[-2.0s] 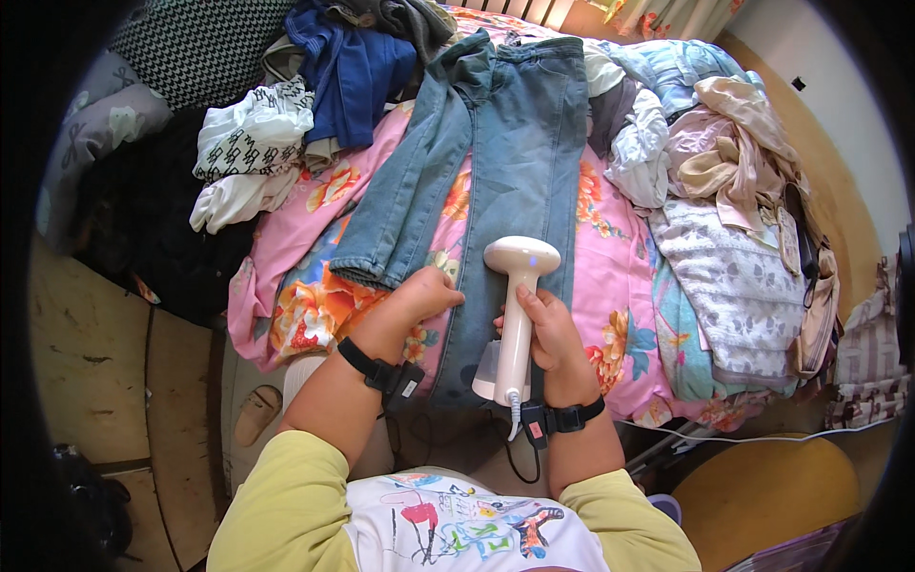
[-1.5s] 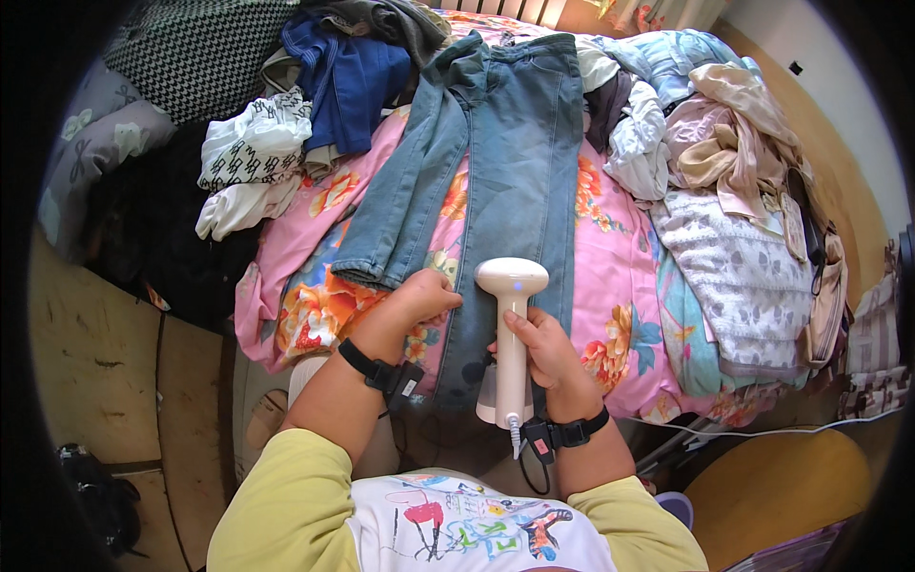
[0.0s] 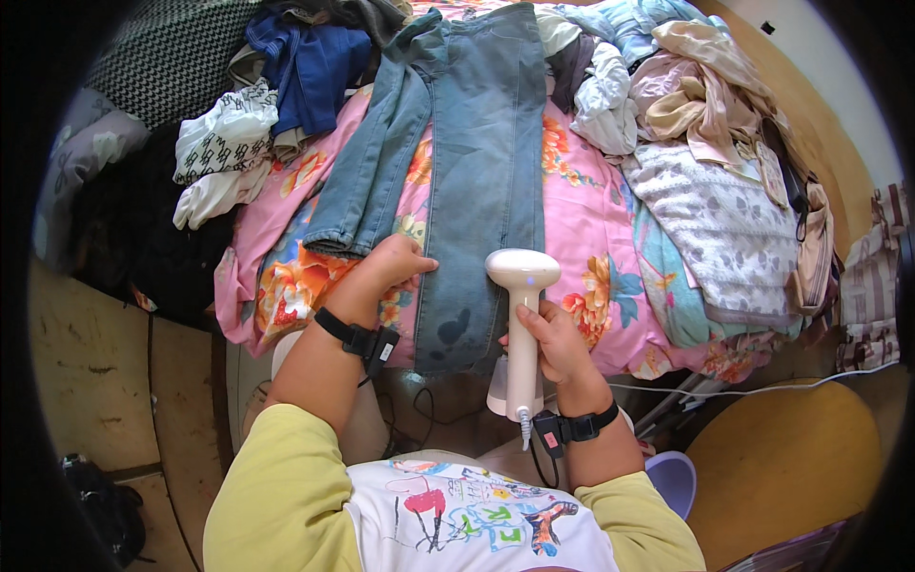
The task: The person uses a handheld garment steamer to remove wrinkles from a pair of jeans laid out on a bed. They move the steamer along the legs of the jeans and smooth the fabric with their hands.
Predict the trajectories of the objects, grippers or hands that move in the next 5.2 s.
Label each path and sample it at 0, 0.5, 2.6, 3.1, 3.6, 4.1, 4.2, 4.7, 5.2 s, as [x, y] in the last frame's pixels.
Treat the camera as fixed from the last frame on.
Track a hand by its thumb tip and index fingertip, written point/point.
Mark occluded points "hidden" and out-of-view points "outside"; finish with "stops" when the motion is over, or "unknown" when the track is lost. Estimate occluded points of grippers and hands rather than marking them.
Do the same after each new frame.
white handheld garment steamer: [522, 327] [516, 283] [533, 345] [531, 376] [532, 330] [527, 262] [527, 266] [490, 299] [476, 246]
right hand: [522, 305]/[515, 312] [517, 255]/[509, 269] [531, 333]/[524, 333] [531, 370]/[523, 370] [538, 303]/[524, 318] [533, 227]/[524, 245] [535, 231]/[524, 246] [500, 271]/[494, 271] [500, 213]/[488, 219]

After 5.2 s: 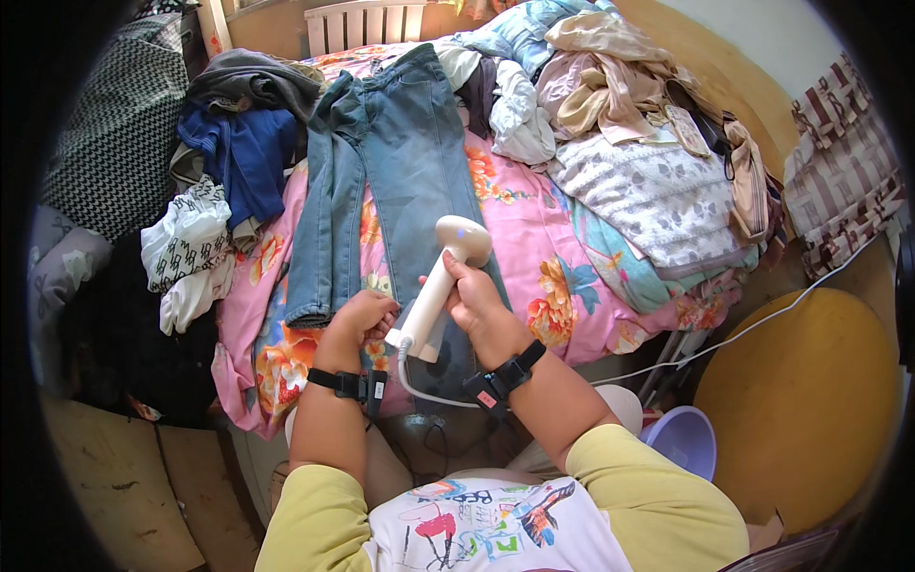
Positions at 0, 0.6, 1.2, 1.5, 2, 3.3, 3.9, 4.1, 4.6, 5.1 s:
white handheld garment steamer: [437, 285] [477, 316] [515, 370] [513, 372] [502, 324] [492, 331] [454, 283] [460, 310] [497, 349] [509, 325]
right hand: [451, 250]/[441, 258] [482, 284]/[471, 293] [512, 347]/[508, 352] [512, 351]/[505, 357] [505, 293]/[495, 309] [492, 303]/[484, 317] [445, 256]/[445, 270] [452, 283]/[451, 299] [492, 327]/[488, 336] [510, 298]/[504, 312]

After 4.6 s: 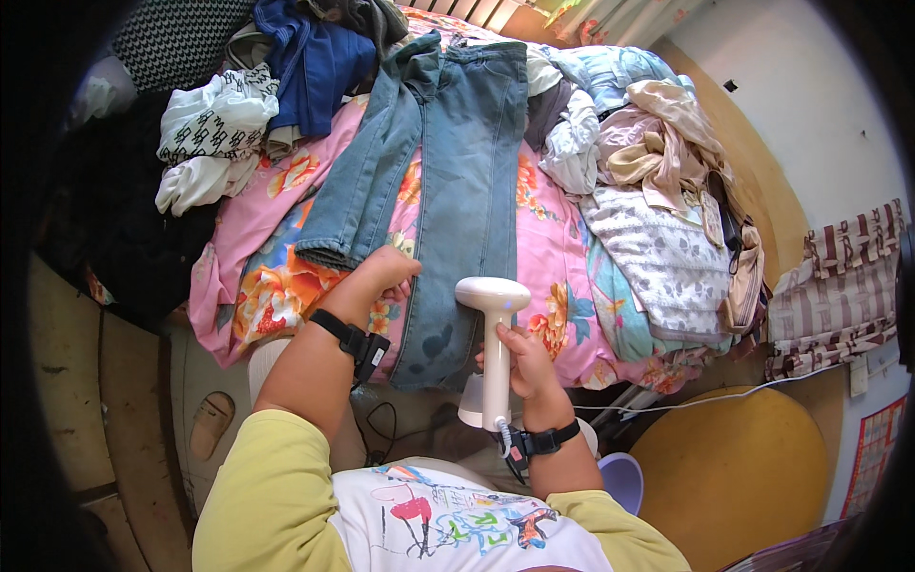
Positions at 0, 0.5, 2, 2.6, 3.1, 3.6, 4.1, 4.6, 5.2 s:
white handheld garment steamer: [496, 347] [513, 329] [471, 344] [516, 379] [512, 316] [513, 281] [503, 352] [482, 336] [474, 377]
left hand: [418, 270]/[409, 282] [419, 272]/[409, 284] [408, 248]/[402, 267] stops
right hand: [500, 326]/[491, 333] [524, 304]/[511, 315] [473, 325]/[462, 335] [526, 360]/[511, 371] [520, 290]/[508, 304] [522, 252]/[509, 265] [509, 327]/[498, 340] [484, 313]/[474, 324] [473, 365]/[464, 369]

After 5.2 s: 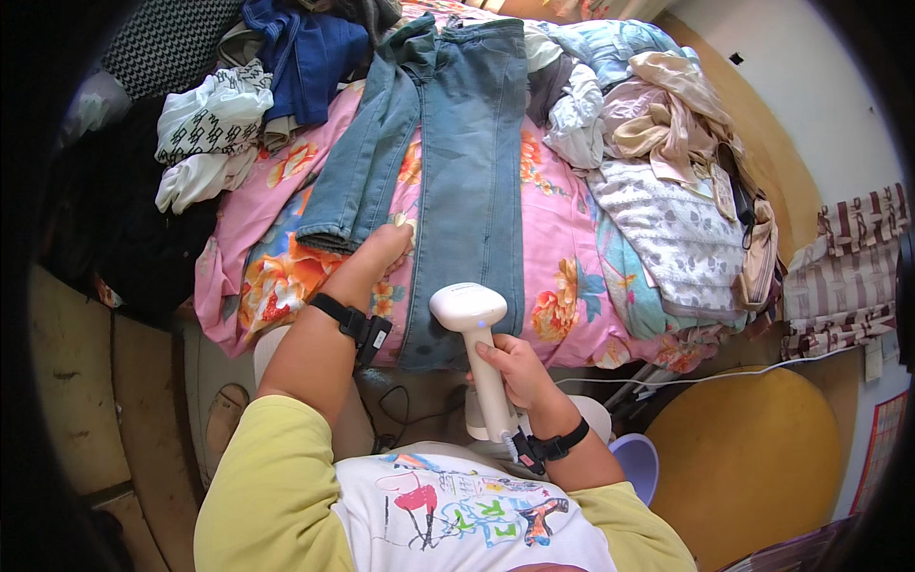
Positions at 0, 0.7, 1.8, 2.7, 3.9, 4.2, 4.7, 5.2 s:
white handheld garment steamer: [482, 357] [583, 253] [576, 250] stops
left hand: [410, 231]/[404, 249] [413, 234]/[408, 252] [426, 257]/[407, 263] [409, 287]/[393, 298] [396, 278]/[376, 288] [388, 293]/[369, 299] outside outside
right hand: [480, 345]/[472, 350] [578, 247]/[589, 237] [513, 283]/[523, 279] [495, 310]/[504, 316] outside outside outside outside

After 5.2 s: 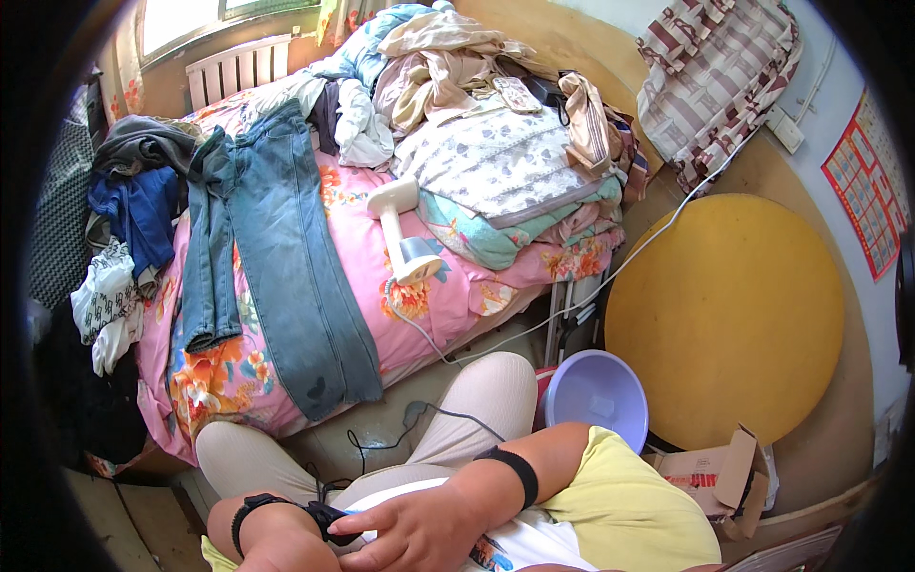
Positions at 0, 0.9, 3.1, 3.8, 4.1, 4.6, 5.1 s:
white handheld garment steamer: [393, 233] [393, 233] [393, 233] [401, 231] [410, 224] [380, 253] [375, 247]
right hand: outside [569, 553]/[641, 531] [598, 255]/[607, 167] [397, 246]/[409, 226] [404, 239]/[409, 222] [378, 268]/[369, 248] [373, 256]/[366, 231]

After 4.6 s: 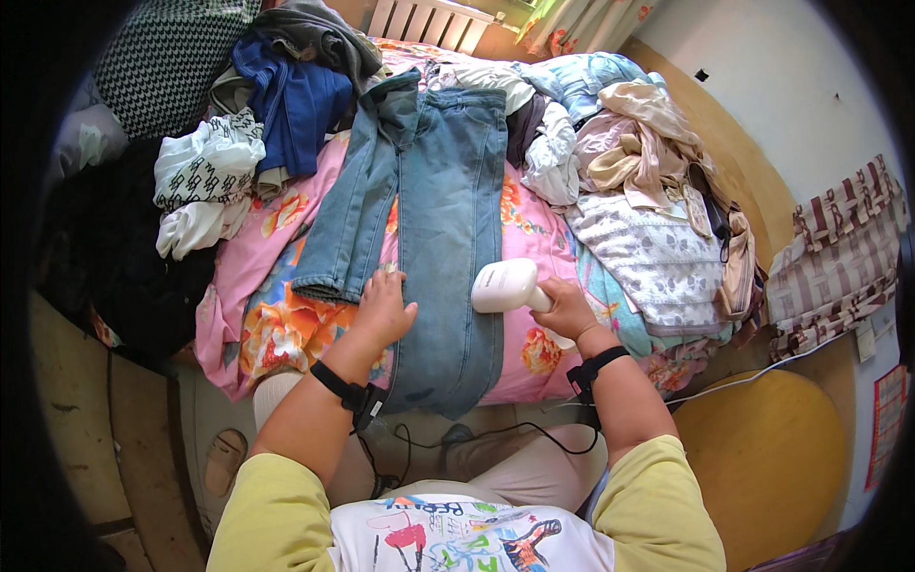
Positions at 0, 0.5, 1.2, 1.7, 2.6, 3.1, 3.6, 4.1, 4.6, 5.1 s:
left hand: [412, 305]/[400, 273] [410, 305]/[400, 273] [405, 305]/[399, 276] [404, 307]/[401, 276] [400, 300]/[396, 275] [397, 291]/[396, 258] [397, 296]/[397, 262] [390, 294]/[389, 263] [394, 296]/[392, 266] [399, 294]/[396, 263]
right hand: [534, 313]/[535, 290] [533, 298]/[540, 273] [534, 308]/[532, 317] [560, 298]/[539, 299] [555, 309]/[550, 309] [550, 297]/[544, 299] [551, 308]/[547, 307] [541, 277]/[532, 277] [540, 304]/[531, 309] [543, 297]/[546, 277]

